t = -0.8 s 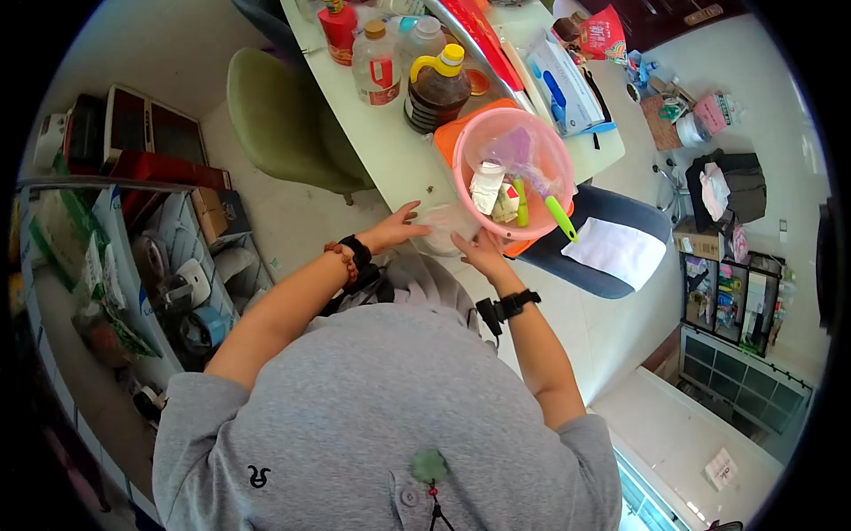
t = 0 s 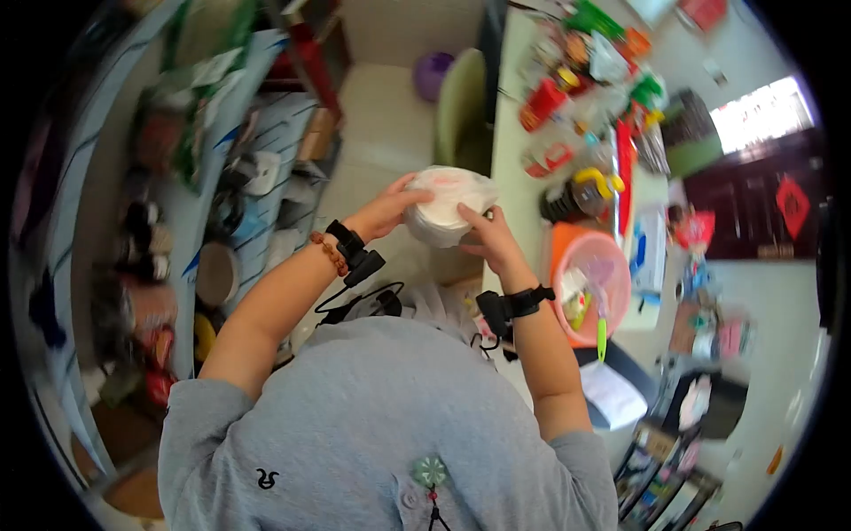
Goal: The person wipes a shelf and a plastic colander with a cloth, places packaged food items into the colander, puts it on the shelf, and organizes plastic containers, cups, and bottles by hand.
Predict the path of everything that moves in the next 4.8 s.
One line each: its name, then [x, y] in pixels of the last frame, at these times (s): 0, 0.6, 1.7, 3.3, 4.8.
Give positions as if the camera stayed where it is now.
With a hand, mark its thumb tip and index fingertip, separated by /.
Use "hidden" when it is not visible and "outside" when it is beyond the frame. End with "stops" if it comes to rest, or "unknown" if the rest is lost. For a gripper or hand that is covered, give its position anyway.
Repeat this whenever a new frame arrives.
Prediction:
bagged stack of clear plastic containers: [448, 204] [53, 275] hidden hidden hidden
left hand: [430, 191]/[432, 177] [40, 279]/[50, 240] unknown
right hand: [462, 205]/[470, 205] [45, 246]/[65, 230] unknown

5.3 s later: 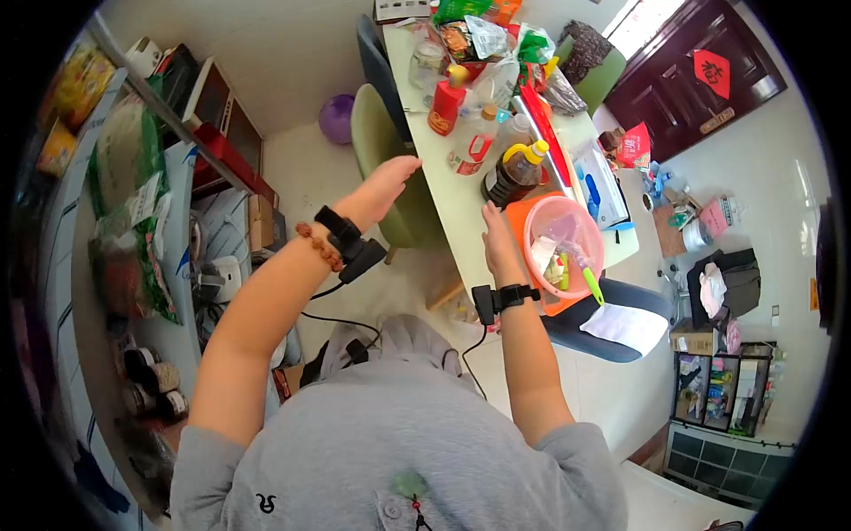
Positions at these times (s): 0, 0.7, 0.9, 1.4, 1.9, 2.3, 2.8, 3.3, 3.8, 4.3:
clear bottle with red handle and orange cap: [472, 143] [470, 142] [469, 142] [458, 160] [362, 155] [202, 283] [193, 433] [201, 477] [207, 494] [189, 472]
dark blue cloth: [100, 481] [100, 481] [100, 481] [100, 481] [100, 481] [100, 481] [100, 481] [100, 481] [96, 484] [152, 468]
left hand: [418, 160]/[419, 158] [412, 147]/[409, 138] [415, 133]/[415, 126] [387, 122]/[389, 114] [314, 180]/[309, 162] [217, 336]/[183, 316] [186, 451]/[186, 443] [203, 489]/[204, 489] [208, 510]/[203, 503] [194, 494]/[195, 489]
right hand: [487, 207]/[491, 203] [478, 138]/[481, 139] [474, 139]/[474, 141] [462, 152]/[460, 154] [373, 148]/[368, 150] [184, 285]/[179, 301] [173, 451]/[181, 452] outside unknown

